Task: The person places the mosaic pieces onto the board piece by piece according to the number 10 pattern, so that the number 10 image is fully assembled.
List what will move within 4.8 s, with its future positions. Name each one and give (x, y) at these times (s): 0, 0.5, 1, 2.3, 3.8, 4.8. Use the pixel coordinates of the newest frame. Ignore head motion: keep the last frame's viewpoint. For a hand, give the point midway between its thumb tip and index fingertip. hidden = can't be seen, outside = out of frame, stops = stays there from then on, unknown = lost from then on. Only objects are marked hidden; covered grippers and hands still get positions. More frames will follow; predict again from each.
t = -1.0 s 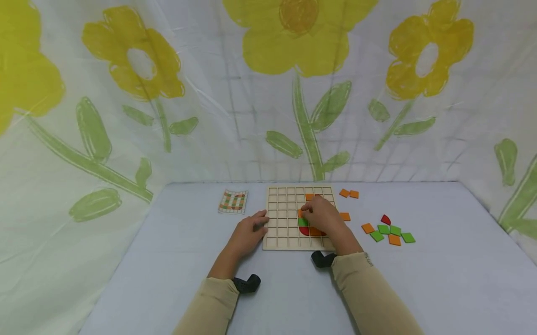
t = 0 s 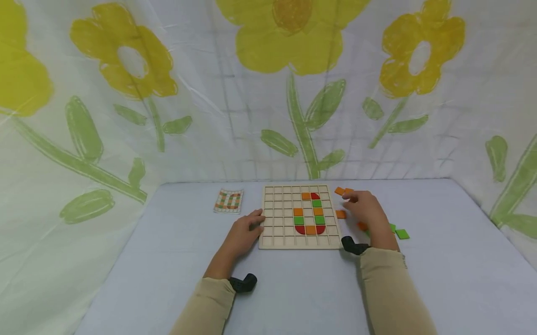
green square tile: (379, 226) (379, 226) (378, 225) (328, 208) (297, 204) (296, 204)
right hand: (340, 201) (372, 206) (374, 225) (326, 209) (294, 202) (357, 203)

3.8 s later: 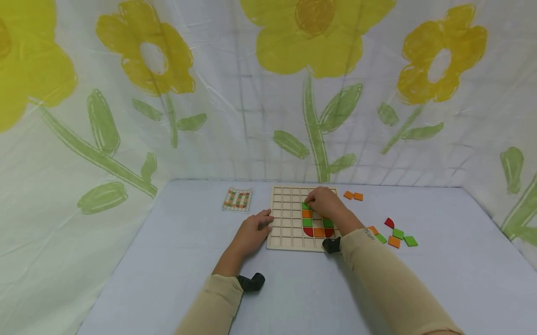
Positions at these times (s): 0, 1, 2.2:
red quarter-circle tile: (389, 223) (389, 223) (358, 207)
right hand: (303, 204) (367, 208) (356, 212)

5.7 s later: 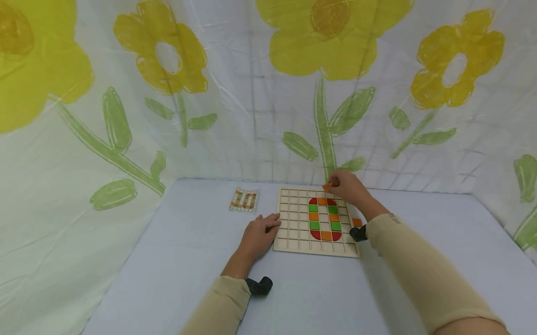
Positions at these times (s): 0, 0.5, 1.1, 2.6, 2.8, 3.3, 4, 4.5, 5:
orange square tile: (327, 187) (287, 198) stops
green square tile: (388, 245) (388, 245) (388, 245) (388, 245) (388, 245) (387, 245) (374, 226) (375, 226) (371, 222)
orange square tile: hidden (379, 236) (379, 236) (379, 236) (379, 236) (380, 235) (365, 220) stops
right hand: (323, 187) (285, 196) (282, 194) (347, 206) (363, 219) (385, 242) (377, 229) (377, 229) (371, 223)

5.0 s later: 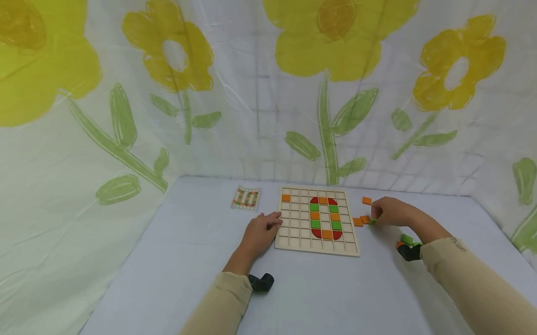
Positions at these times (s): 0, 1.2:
green square tile: (372, 221) (295, 198)
right hand: (372, 223) (293, 197)

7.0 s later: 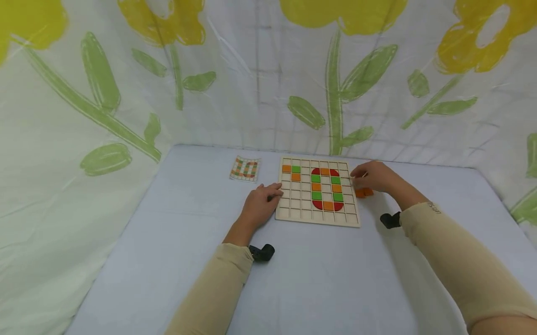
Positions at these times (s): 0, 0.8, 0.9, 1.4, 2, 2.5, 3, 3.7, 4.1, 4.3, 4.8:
green square tile: (408, 211) (408, 211) (408, 211) (395, 202) (381, 199) (371, 183) (325, 182) (299, 181) (296, 185) stops
orange square tile: (404, 218) (404, 218) (402, 218) (389, 208) (376, 204) (375, 209) stops
green square tile: (420, 219) (420, 219) (420, 219) (401, 217) (388, 212) stops
right hand: (349, 180) (399, 211) (398, 213) (382, 208) (370, 206) (361, 188) (320, 184) (296, 180) (294, 183) (294, 183) (306, 180)

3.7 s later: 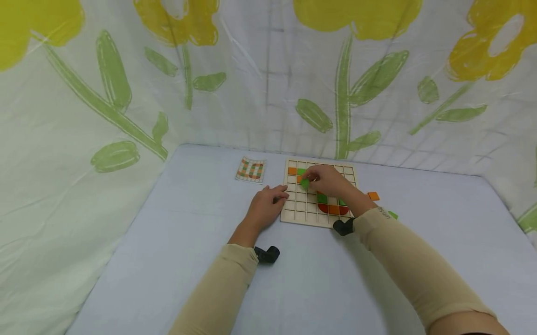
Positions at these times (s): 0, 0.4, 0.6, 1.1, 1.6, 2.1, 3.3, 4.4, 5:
orange square tile: (373, 196) (373, 196) (373, 196) (373, 196) (373, 196) (373, 195) (356, 180) (301, 195) (301, 196)
right hand: (302, 182) (300, 185) (299, 185) (312, 182) (359, 184) (370, 198) (353, 180) (298, 194) (297, 201)

